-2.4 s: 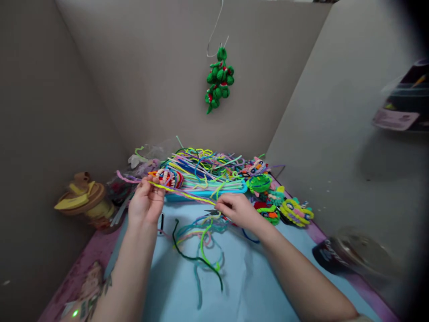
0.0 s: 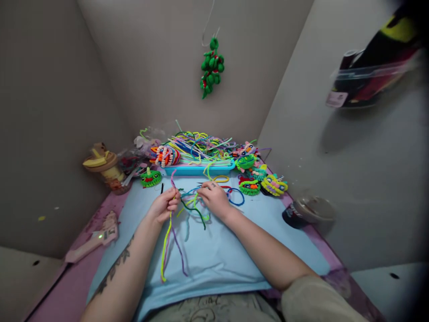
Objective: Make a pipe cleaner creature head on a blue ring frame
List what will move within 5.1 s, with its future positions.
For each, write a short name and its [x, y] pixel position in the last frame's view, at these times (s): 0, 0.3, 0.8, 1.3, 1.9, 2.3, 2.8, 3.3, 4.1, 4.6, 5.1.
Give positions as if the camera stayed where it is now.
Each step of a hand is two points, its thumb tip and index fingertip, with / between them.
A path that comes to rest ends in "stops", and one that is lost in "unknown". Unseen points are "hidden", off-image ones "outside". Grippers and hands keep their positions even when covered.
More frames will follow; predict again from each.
bundle of yellow, pink and purple pipe cleaners: [170, 228] [175, 228] [171, 223] [186, 237] [176, 233] [185, 238] [185, 240] [183, 243] [189, 245] [187, 246] [176, 219]
neon green pipe cleaner: [196, 203] [196, 203] [196, 203] [216, 179] [209, 201] [209, 213] [209, 208] [205, 212] [206, 237] [211, 235] [188, 194]
dark green pipe cleaner: [192, 208] [205, 192] [199, 198] [210, 237] stops
left hand: [178, 192]/[175, 192] [181, 194]/[180, 194] [175, 189]/[173, 189] [196, 204]/[196, 208] [182, 196]/[181, 197] [195, 201]/[196, 205] [197, 203]/[198, 205] [198, 206]/[199, 208] [199, 203]/[196, 205] [198, 204]/[196, 208] [167, 186]/[166, 188]
right hand: [199, 194]/[197, 194] [217, 180]/[212, 178] [217, 186]/[215, 188] [229, 178]/[227, 180] [203, 203]/[207, 203] [199, 208]/[199, 209] [211, 186]/[210, 183] [209, 187]/[207, 183] [198, 204]/[197, 205] [199, 203]/[200, 203] [199, 206]/[194, 192]

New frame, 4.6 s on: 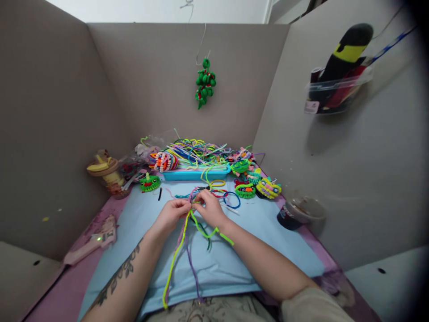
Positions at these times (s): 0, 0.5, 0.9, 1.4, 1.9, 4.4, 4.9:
bundle of yellow, pink and purple pipe cleaners: [182, 245] [172, 219] [131, 194] [190, 219] [167, 185] [159, 191] [159, 184]
neon green pipe cleaner: [206, 235] [185, 197] [157, 186] [194, 236] [173, 193] [165, 197] [166, 189]
left hand: [193, 205]/[191, 209] [164, 188]/[164, 190] [129, 174]/[131, 175] [189, 181]/[186, 186] [150, 158]/[148, 158] unknown
right hand: [194, 205]/[195, 204] [194, 206]/[190, 194] [188, 210]/[184, 213] [182, 188]/[178, 198] [176, 203]/[176, 211] [180, 210]/[178, 221] [190, 207]/[190, 219]

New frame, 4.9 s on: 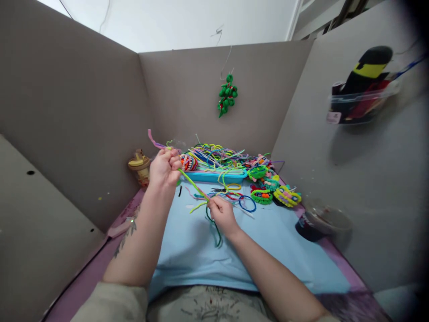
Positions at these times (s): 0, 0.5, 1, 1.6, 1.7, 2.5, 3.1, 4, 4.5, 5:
bundle of yellow, pink and purple pipe cleaners: [186, 177] [189, 185] [195, 186] [191, 185] [191, 184] [189, 187] [187, 189] [185, 190] [192, 203] [210, 212]
neon green pipe cleaner: [192, 182] [194, 199] [200, 190] [198, 190] [198, 189] [197, 193] [195, 195] [193, 195] [194, 214] [209, 219]
left hand: [177, 152]/[168, 151] [176, 159]/[173, 162] [184, 162]/[182, 167] [183, 168]/[176, 169] [182, 169]/[176, 170] [180, 168]/[173, 170] [175, 168]/[169, 171] [171, 172]/[166, 175] [189, 177]/[182, 176] [205, 183]/[209, 182]
right hand: [209, 201]/[209, 211] [211, 198]/[212, 188] [202, 200]/[198, 193] [205, 198]/[204, 204] [206, 197]/[204, 202] [208, 203]/[209, 208] [209, 206]/[210, 211] [216, 209]/[221, 215] [217, 201]/[212, 204] [205, 205]/[204, 210]

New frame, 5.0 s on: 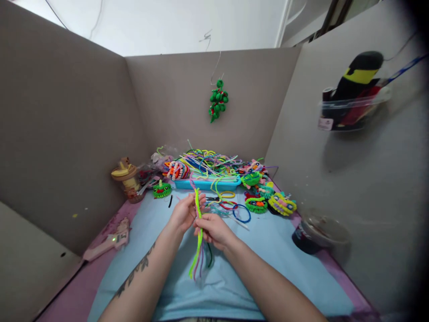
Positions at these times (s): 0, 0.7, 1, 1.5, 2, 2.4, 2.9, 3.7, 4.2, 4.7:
bundle of yellow, pink and purple pipe cleaners: [200, 228] [172, 222] [170, 226] [163, 228] [160, 227] [163, 228] [160, 228] [161, 229] [165, 229] [178, 227]
neon green pipe cleaner: [200, 236] [168, 238] [166, 240] [158, 242] [157, 242] [159, 243] [157, 241] [158, 244] [158, 249] [169, 248]
dark green pipe cleaner: [210, 250] [210, 250] [210, 250] [210, 250] [194, 189] [192, 193] [166, 205] [187, 224] stops
red and yellow scissors: [223, 199] [223, 199] [223, 199] [223, 199] [223, 199] [223, 199] [223, 199] [216, 201] [212, 203] [212, 227]
pale yellow-green pipe cleaner: [215, 185] [215, 185] [215, 185] [205, 186] [210, 157] [208, 158] hidden hidden hidden hidden
left hand: [195, 195]/[200, 193] [183, 193]/[183, 200] [182, 196]/[181, 203] [172, 200]/[173, 207] [167, 201]/[168, 206] [170, 201]/[172, 206] [166, 201]/[167, 206] [168, 202]/[169, 208] [176, 203]/[178, 210] [190, 205]/[189, 214]
right hand: [195, 221]/[195, 226] [229, 196]/[223, 195] [217, 195]/[214, 195] [204, 198]/[206, 197] [214, 158]/[213, 161] [212, 175]/[213, 170] [190, 181]/[186, 177] [226, 203]/[222, 198] [213, 209]/[219, 203] [209, 218]/[213, 224]

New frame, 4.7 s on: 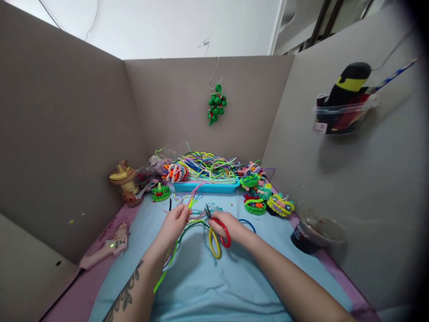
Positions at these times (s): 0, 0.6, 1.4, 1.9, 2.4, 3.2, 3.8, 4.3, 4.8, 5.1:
bundle of yellow, pink and purple pipe cleaners: [180, 231] [178, 231] [183, 234] [176, 242] [180, 188] [190, 176] [189, 181] [176, 251] [176, 230] [165, 226]
neon green pipe cleaner: [172, 252] [171, 251] [177, 254] [170, 253] [176, 197] [188, 179] [187, 183] [171, 255] [175, 234] [162, 231]
dark green pipe cleaner: [188, 227] [188, 227] [188, 227] [188, 227] [188, 227] [188, 227] [188, 227] [188, 227] [187, 208] [158, 210]
red and yellow scissors: [215, 230] [216, 234] [224, 228] [225, 226] [225, 186] [226, 174] [230, 185] [236, 204] stops
teal pipe cleaner: [205, 240] [205, 240] [205, 240] [205, 240] [205, 240] [205, 240] [205, 240] [205, 240] [188, 219] [190, 197]
loose yellow and pink pipe cleaners: [191, 224] [191, 224] [191, 224] [191, 224] [191, 224] [191, 224] [191, 224] [191, 224] [181, 206] [168, 202]
left hand: [191, 208]/[190, 217] [190, 207]/[189, 215] [202, 214]/[199, 224] [201, 219]/[199, 228] [202, 177]/[197, 179] [207, 167]/[202, 165] [202, 161]/[200, 162] [185, 218]/[184, 217] [176, 207]/[174, 207] [164, 205]/[162, 205]
right hand: [210, 221]/[214, 227] [210, 247]/[212, 244] [217, 234]/[221, 229] [219, 231]/[224, 234] [216, 181]/[221, 194] [220, 169]/[218, 183] [220, 192]/[226, 194] [237, 204]/[238, 204] [193, 207]/[190, 201] [212, 202]/[210, 201]

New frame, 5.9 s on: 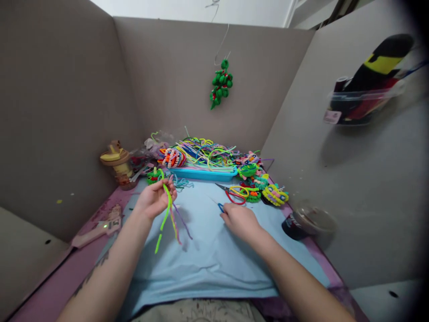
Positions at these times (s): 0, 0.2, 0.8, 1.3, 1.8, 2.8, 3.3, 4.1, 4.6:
bundle of yellow, pink and purple pipe cleaners: [172, 207] [185, 208] [179, 217] stops
neon green pipe cleaner: [167, 213] [180, 212] [175, 220] stops
blue ring: [225, 210] [207, 210] [193, 213] stops
thin pale stick: [214, 201] [214, 202] [213, 204] [207, 191] [200, 187] [204, 187] [199, 187] stops
left hand: [166, 182]/[166, 181] [180, 182]/[179, 182] [180, 192]/[180, 192] stops
right hand: [223, 214]/[225, 214] [201, 217]/[202, 215] [211, 203]/[214, 206] [220, 196]/[217, 194] [209, 198]/[205, 198] [212, 192]/[210, 191] [208, 196]/[204, 197] stops

